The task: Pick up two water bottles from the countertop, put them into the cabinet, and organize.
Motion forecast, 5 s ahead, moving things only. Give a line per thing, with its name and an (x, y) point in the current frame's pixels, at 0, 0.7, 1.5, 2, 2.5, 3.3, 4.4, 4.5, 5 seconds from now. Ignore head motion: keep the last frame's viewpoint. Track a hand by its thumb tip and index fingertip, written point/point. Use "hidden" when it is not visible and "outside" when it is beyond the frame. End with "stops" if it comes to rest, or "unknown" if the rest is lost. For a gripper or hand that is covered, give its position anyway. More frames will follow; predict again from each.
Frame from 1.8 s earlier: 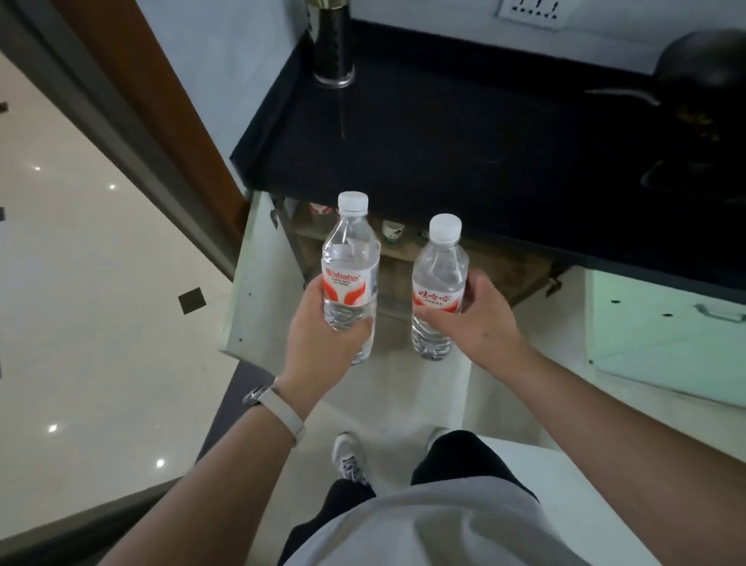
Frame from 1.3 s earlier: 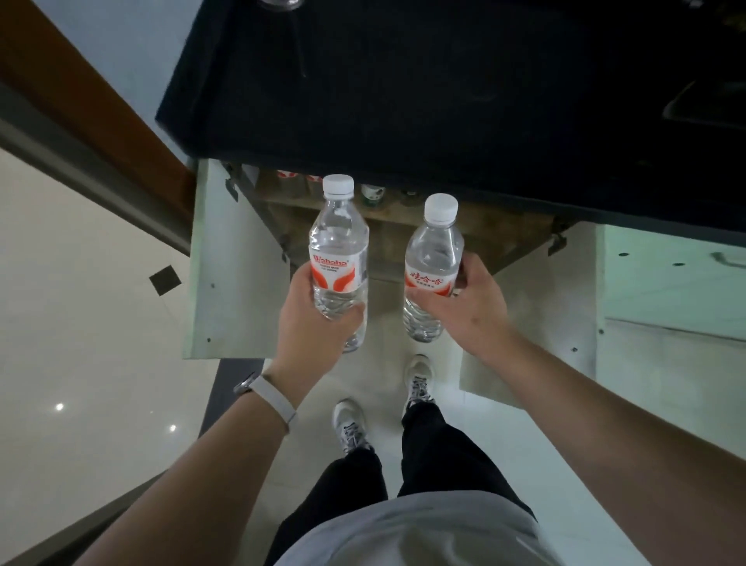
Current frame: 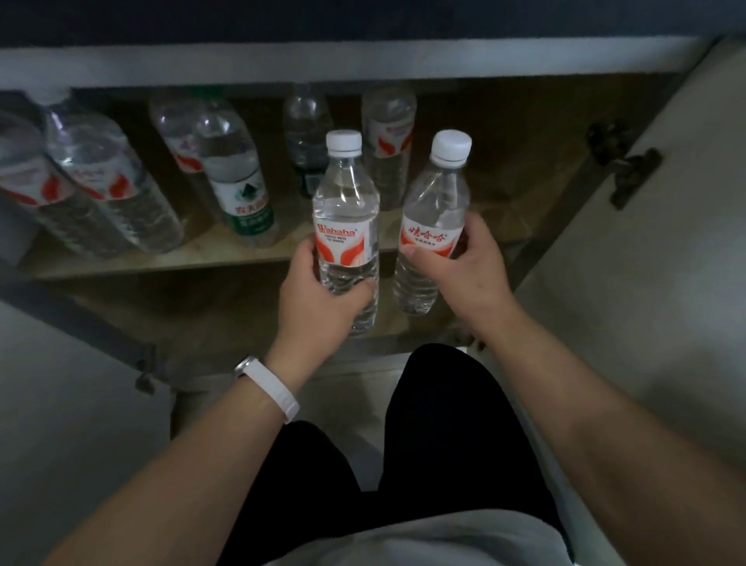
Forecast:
red-label water bottle: (346, 237) (415, 164) (409, 173) (428, 165) (442, 139) (456, 137) stops
red-label water bottle: (431, 228) (488, 160) (485, 161) (494, 156) (512, 137) (506, 138) stops
left hand: (374, 283)/(334, 235) (435, 201)/(406, 151) (427, 223)/(396, 182) (442, 212)/(410, 180) (459, 173)/(422, 143) (464, 168)/(420, 149) (340, 229)/(299, 190) (343, 217)/(294, 181) (354, 197)/(302, 168)
right hand: (405, 250)/(435, 211) (466, 165)/(502, 143) (446, 192)/(496, 177) (461, 194)/(486, 177) (478, 161)/(510, 145) (474, 168)/(511, 147) (371, 192)/(403, 157) (362, 192)/(399, 154) (359, 182)/(397, 156)

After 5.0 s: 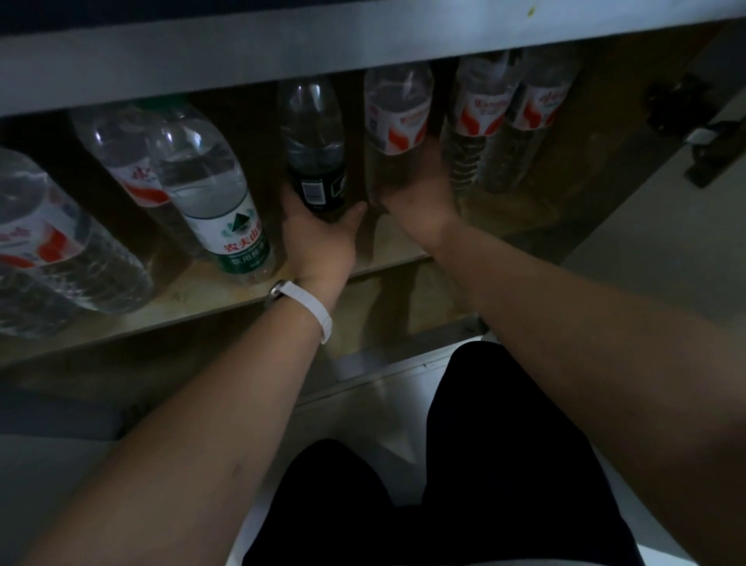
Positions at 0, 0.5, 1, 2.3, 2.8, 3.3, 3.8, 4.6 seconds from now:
red-label water bottle: (396, 131) (396, 129) (407, 120) (406, 129) stops
black-label water bottle: (314, 152) (316, 143) (332, 129) (340, 139) stops
green-label water bottle: (210, 193) (210, 193) (210, 193) (210, 193) (221, 178) (259, 147) (267, 148) (260, 144)
red-label water bottle: (134, 177) (134, 177) (134, 177) (134, 177) (145, 170) (166, 151) (175, 149) (173, 148)
left hand: (363, 203)/(291, 174) (351, 193)/(302, 169) (362, 182)/(322, 150) (187, 248)/(144, 228) (197, 204)/(148, 187) (217, 178)/(159, 167) (225, 181)/(166, 164) (38, 311)/outside
right hand: (365, 183)/(403, 145) (372, 191)/(406, 155) (376, 171)/(416, 143) (242, 258)/(272, 194) (223, 244)/(244, 200) (240, 186)/(276, 158) (249, 195)/(285, 166) (91, 292)/(117, 226)

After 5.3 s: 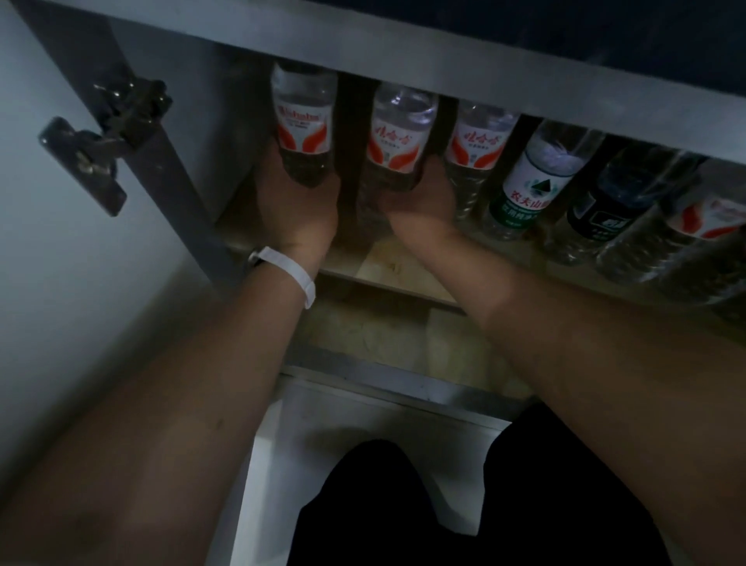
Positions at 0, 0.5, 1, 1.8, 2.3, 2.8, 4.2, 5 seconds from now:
red-label water bottle: (396, 146) (389, 130) (387, 131) (435, 166) hidden hidden hidden hidden
red-label water bottle: (304, 126) (305, 111) (314, 112) (362, 154) hidden hidden hidden hidden
pale green cabinet door: (76, 292) (76, 292) (76, 292) (76, 292) (76, 292) (76, 292) (194, 378) (258, 284)
left hand: (327, 156)/(291, 128) (335, 141)/(289, 112) (337, 147)/(307, 122) (430, 354)/(412, 296) (550, 507)/(506, 402) unknown
right hand: (364, 176)/(397, 158) (370, 149)/(400, 141) (358, 171)/(385, 147) (488, 329)/(487, 280) outside/(674, 365) unknown

